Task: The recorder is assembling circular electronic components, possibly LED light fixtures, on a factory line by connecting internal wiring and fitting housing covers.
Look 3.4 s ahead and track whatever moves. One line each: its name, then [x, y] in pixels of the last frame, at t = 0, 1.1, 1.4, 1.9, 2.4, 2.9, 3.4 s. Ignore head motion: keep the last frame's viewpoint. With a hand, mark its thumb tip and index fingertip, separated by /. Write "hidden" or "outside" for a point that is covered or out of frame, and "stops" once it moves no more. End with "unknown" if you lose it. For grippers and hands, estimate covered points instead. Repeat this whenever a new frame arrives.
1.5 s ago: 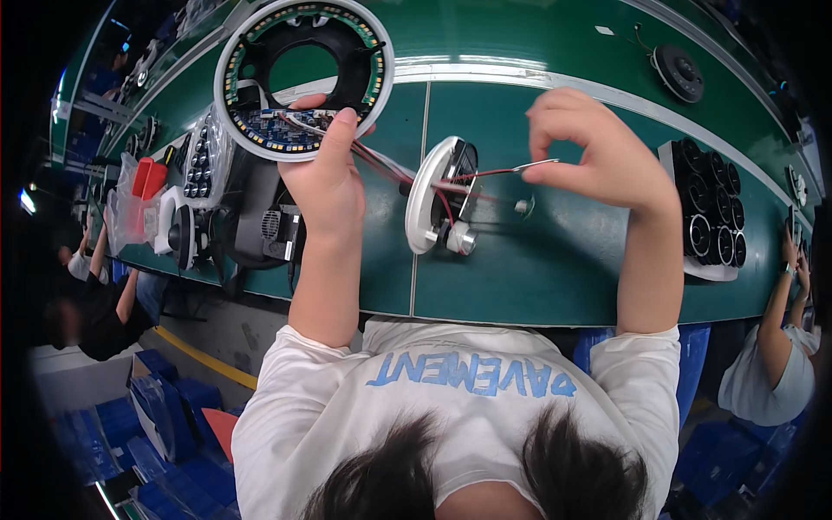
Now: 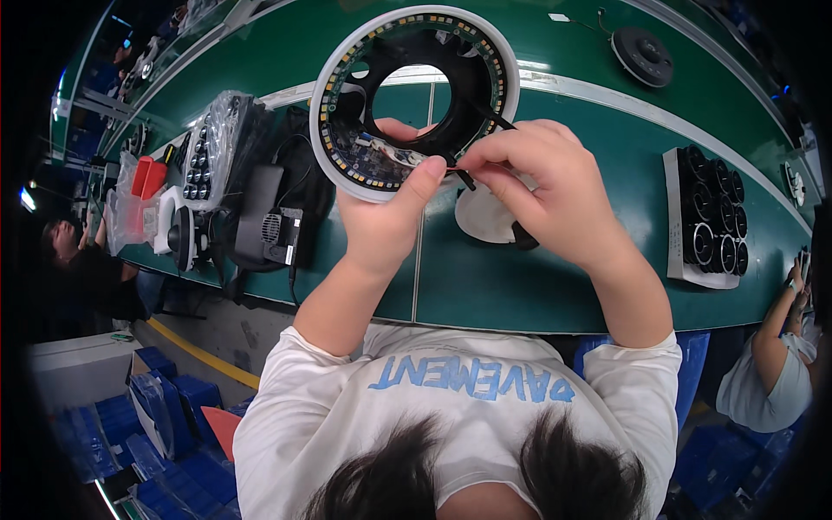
round white LED ring housing with circuit board: [415, 101] [415, 102] [415, 108] [443, 113] [441, 116] [441, 115] [456, 118]
black plastic ring insert: hidden [715, 172] [716, 169] [680, 91] [440, 119] [441, 118] [455, 119]
left hand: [442, 168]/[406, 130] [429, 162]/[397, 104] [425, 167]/[397, 110] [456, 177]/[420, 116] [462, 176]/[445, 118] [462, 174]/[433, 117] [471, 183]/[441, 116]
right hand: [485, 176]/[481, 165] [707, 173]/[717, 137] [707, 182]/[708, 144] [680, 126]/[681, 52] [474, 143]/[458, 115] [496, 140]/[481, 138] [496, 149]/[484, 150]

